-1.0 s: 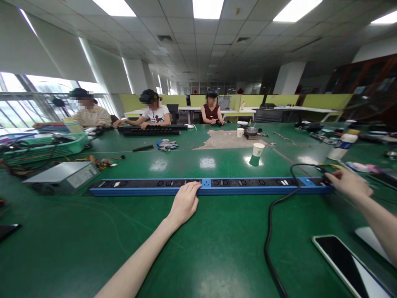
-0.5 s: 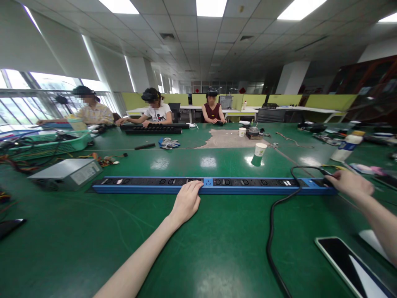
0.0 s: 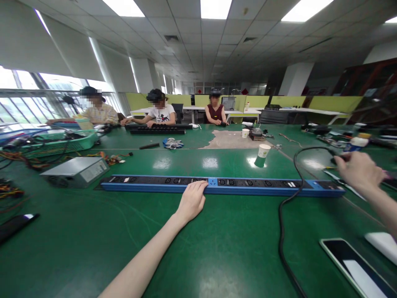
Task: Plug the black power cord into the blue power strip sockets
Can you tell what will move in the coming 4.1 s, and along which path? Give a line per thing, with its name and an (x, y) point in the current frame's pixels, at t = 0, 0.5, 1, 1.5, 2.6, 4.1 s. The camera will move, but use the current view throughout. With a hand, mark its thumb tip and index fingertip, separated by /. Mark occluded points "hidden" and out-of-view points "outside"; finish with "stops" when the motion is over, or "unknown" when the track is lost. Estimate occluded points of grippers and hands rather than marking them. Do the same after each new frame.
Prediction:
black power cord with plug: (283, 203) (245, 199) (241, 203) (229, 193) (159, 231) (119, 228)
left hand: (202, 195)/(211, 185) (212, 174)/(213, 164) (235, 197)/(239, 176) (226, 200)/(230, 200) unknown
right hand: (332, 154)/(341, 155) (239, 163)/(233, 152) (236, 157)/(233, 150) (296, 133)/(304, 127) (158, 180)/(158, 179) (128, 178)/(133, 175)

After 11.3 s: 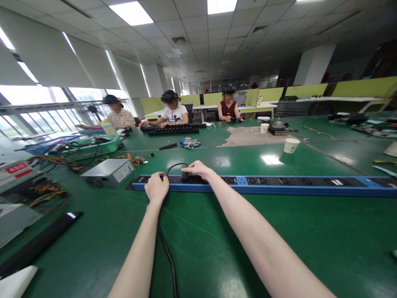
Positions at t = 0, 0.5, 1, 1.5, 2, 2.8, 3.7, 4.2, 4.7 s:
black power cord with plug: (159, 222) (162, 219) (170, 213) (177, 234) (182, 245) (235, 225) (222, 239) stops
left hand: (165, 176)/(164, 174) (166, 175)/(166, 173) (190, 156)/(192, 156) (219, 168)/(219, 162) (221, 161)/(216, 160) (261, 212)/(252, 231) (201, 182)/(202, 174) stops
right hand: (180, 171)/(187, 174) (182, 161)/(188, 168) (210, 173)/(211, 176) (230, 174)/(227, 170) (228, 149)/(225, 161) (241, 150)/(236, 156) (215, 176)/(215, 172) stops

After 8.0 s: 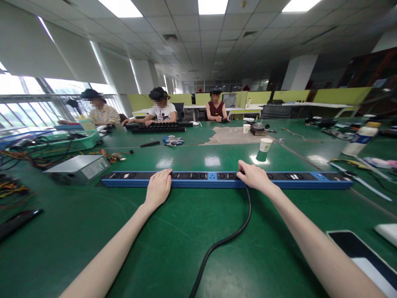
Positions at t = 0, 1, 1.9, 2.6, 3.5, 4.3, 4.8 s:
black power cord with plug: (233, 237) (232, 238) (228, 219) (241, 202) (209, 212) (207, 215) (208, 218)
left hand: (171, 177)/(174, 171) (221, 179)/(227, 170) (269, 190)/(272, 200) (253, 187)/(248, 182) (216, 181)/(218, 176) stops
right hand: (240, 173)/(241, 171) (241, 173)/(243, 171) (269, 157)/(267, 161) (267, 148)/(260, 144) (260, 163)/(258, 166) (257, 164)/(254, 165) (255, 166)/(255, 168)

